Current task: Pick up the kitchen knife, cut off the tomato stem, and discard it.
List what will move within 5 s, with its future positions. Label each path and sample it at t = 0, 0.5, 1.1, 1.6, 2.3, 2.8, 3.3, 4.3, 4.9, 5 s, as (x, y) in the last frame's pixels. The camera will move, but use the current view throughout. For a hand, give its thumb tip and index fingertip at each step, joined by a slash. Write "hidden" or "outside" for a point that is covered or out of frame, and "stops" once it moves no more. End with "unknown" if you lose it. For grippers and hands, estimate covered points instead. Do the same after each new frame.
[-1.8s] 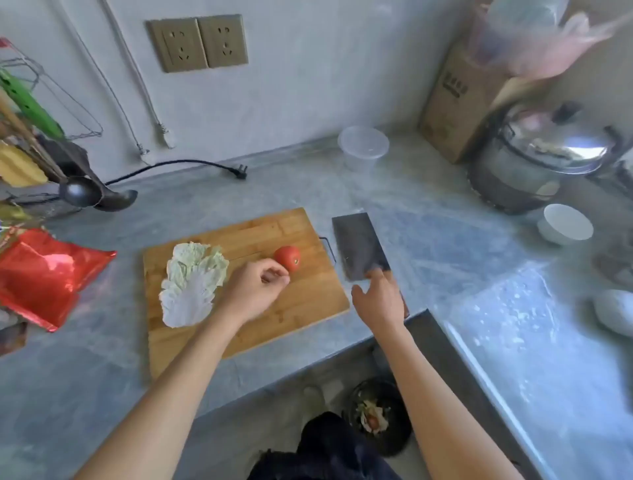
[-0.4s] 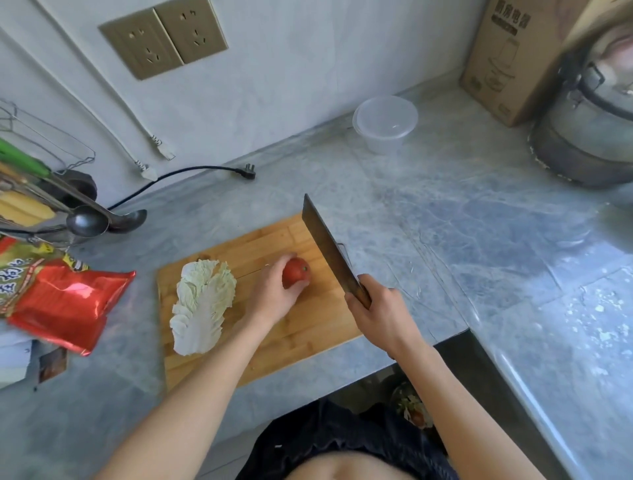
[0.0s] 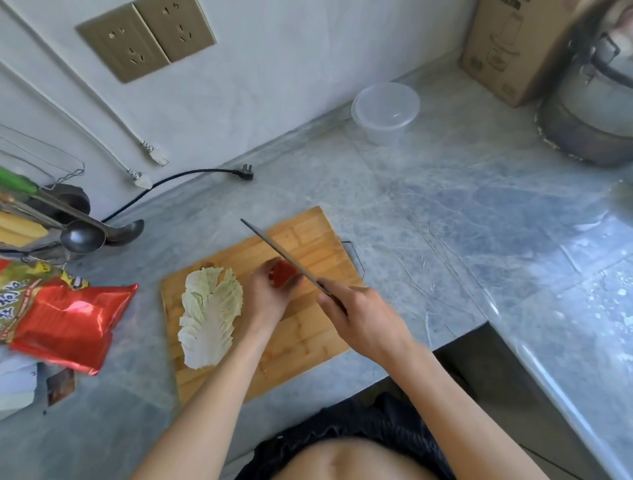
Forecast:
cleaver with wooden handle: (290, 259) (278, 270) (282, 267) (287, 265) (274, 262) (277, 259) (278, 254) (280, 262) (282, 257) (290, 262)
right hand: (320, 293)/(316, 277) (313, 305)/(307, 290) (317, 297)/(315, 300) (319, 294)/(332, 315) (305, 287)/(314, 305) (307, 283)/(316, 298) (308, 278)/(316, 296) (309, 283)/(315, 295) (311, 276)/(315, 291) (320, 281)/(331, 301)

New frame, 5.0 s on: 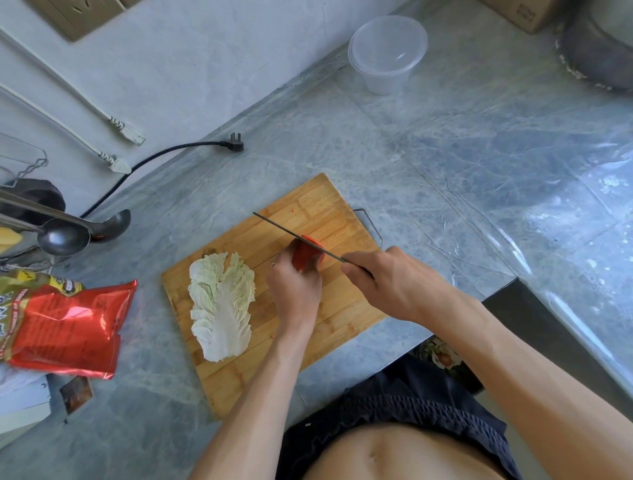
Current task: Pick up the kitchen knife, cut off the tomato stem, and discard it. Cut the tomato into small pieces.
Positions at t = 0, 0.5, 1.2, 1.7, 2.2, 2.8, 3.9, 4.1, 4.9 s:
cleaver with wooden handle: (303, 240) (301, 239) (321, 202) (377, 199) (389, 201) (393, 202) (397, 212) stops
red tomato: (307, 252) (304, 254) (302, 261) (315, 263) stops
tomato stem end: hidden (321, 236) (321, 236) (335, 242) (346, 247) (355, 268) (447, 364) stops
left hand: (323, 251)/(313, 249) (317, 254)/(307, 244) (309, 261)/(283, 239) (331, 235)/(328, 226) (352, 247)/(363, 230) (365, 282)/(361, 262) (471, 386)/(466, 377) (469, 390)/(476, 384) (329, 345)/(330, 340)
right hand: (345, 259)/(358, 278) (340, 258)/(343, 268) (355, 230)/(357, 253) (405, 237)/(403, 231) (407, 243)/(412, 225) (433, 247)/(435, 242) (541, 438)/(531, 433) (539, 437)/(532, 430) (430, 334)/(431, 322)

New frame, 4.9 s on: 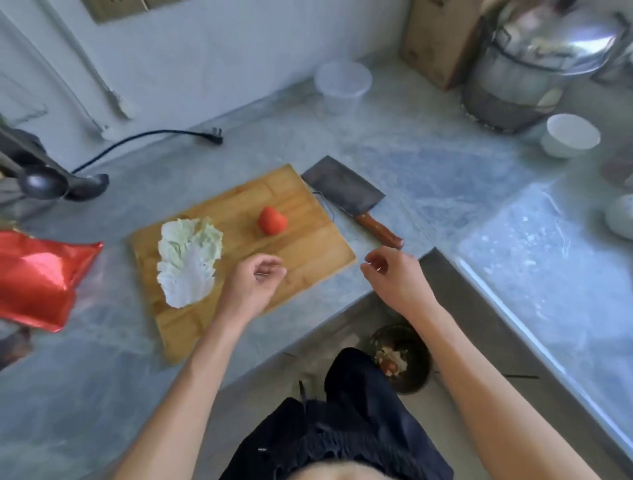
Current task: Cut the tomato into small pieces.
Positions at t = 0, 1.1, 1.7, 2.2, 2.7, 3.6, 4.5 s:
cleaver with wooden handle: (349, 193) (337, 176) (272, 196) (266, 198) (269, 197) (263, 190) (258, 199)
red tomato: (272, 221) (291, 207) (269, 211) (268, 210) (267, 207) (267, 209) (262, 214)
left hand: (284, 270)/(286, 264) (307, 212)/(285, 199) (286, 211)/(264, 203) (278, 207)/(272, 201) (280, 208)/(277, 199) (283, 209)/(273, 201) (281, 211)/(260, 204)
right hand: (365, 264)/(367, 259) (354, 200)/(358, 204) (310, 204)/(325, 218) (308, 202)/(325, 221) (310, 203)/(324, 223) (299, 191)/(320, 212) (292, 199)/(310, 218)

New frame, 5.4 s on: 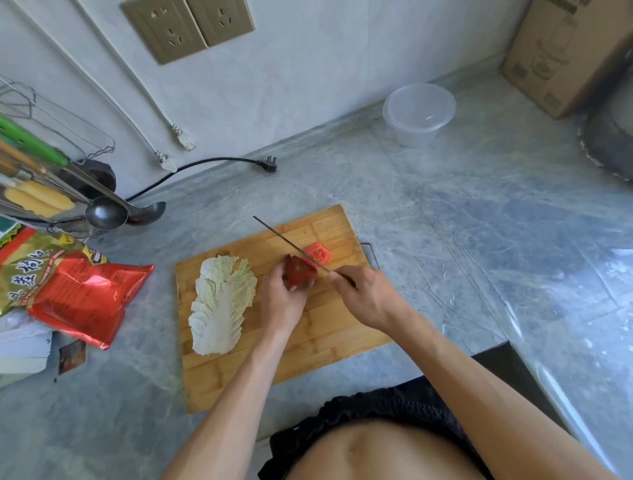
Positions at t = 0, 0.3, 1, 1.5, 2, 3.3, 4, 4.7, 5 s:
cleaver with wooden handle: (296, 247) (292, 256) (293, 265) (299, 262) (296, 261) (292, 262) (296, 268) (290, 264) (297, 263)
left hand: (318, 272)/(303, 261) (313, 275)/(295, 262) (312, 274)/(298, 265) (314, 275)/(302, 262) (317, 274)/(300, 263) (307, 282)/(296, 264) (312, 277)/(302, 269) (314, 275)/(305, 268) (316, 275)/(307, 267)
right hand: (331, 271)/(347, 295) (333, 281)/(351, 308) (334, 285)/(346, 311) (338, 281)/(357, 309) (332, 280)/(355, 309) (321, 284)/(323, 305) (335, 296)/(357, 325) (328, 285)/(349, 317) (332, 282)/(354, 315)

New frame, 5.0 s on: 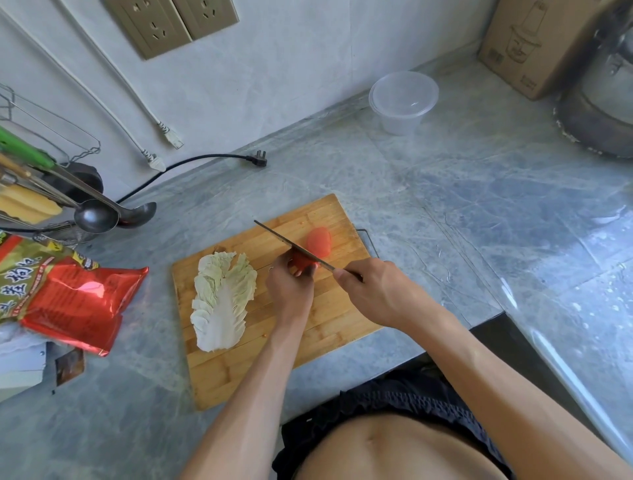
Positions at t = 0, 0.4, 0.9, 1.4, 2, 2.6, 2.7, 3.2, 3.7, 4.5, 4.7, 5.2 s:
cleaver with wooden handle: (300, 248) (303, 250) (297, 250) (286, 246) (299, 237) (339, 220) (341, 222) (361, 234) (379, 275) (350, 304) stops
red tomato: (302, 260) (300, 262) (300, 263) (299, 263) (293, 273) (305, 256) (308, 253) (293, 276) stops
thick tomato slice: hidden hidden (307, 254) (307, 254) (307, 254) (319, 265) (321, 267) (332, 277) (339, 305) (349, 297) stops
left hand: (316, 262)/(307, 256) (317, 261)/(306, 258) (313, 266)/(305, 256) (310, 266)/(301, 254) (309, 284)/(290, 270) (327, 260)/(301, 235) (327, 258)/(303, 233) (358, 282)/(332, 263) (345, 326)/(326, 285) (339, 301)/(343, 304) (344, 303)/(346, 303) (355, 312)/(346, 293)
right hand: (336, 265)/(359, 294) (337, 264)/(362, 289) (330, 266)/(348, 291) (320, 264)/(335, 287) (333, 249)/(349, 275) (369, 242)/(375, 268) (370, 244)/(373, 268) (391, 261)/(387, 282) (406, 313)/(398, 332) (384, 343)/(393, 375) (384, 341)/(391, 374) (387, 339)/(400, 379)

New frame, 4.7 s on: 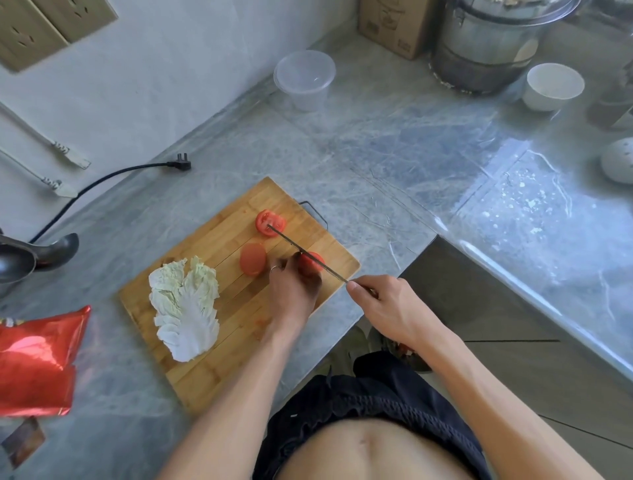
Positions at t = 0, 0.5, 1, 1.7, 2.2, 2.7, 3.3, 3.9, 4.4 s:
cleaver with wooden handle: (313, 257) (315, 258) (297, 254) (302, 263) (298, 264) (295, 261) (293, 250) (303, 267) (299, 270)
left hand: (308, 270)/(309, 270) (319, 273)/(307, 261) (319, 278)/(304, 268) (303, 278)/(302, 269) (304, 276)/(302, 270) (310, 274)/(301, 267) (314, 278)/(304, 268) (306, 277)/(305, 275) (304, 277)/(306, 275)
right hand: (351, 280)/(365, 307) (353, 279)/(372, 306) (335, 275)/(340, 296) (340, 286)/(351, 312) (337, 283)/(360, 308) (331, 278)/(347, 303) (331, 272)/(348, 300) (340, 290)/(365, 315) (336, 293)/(357, 318)

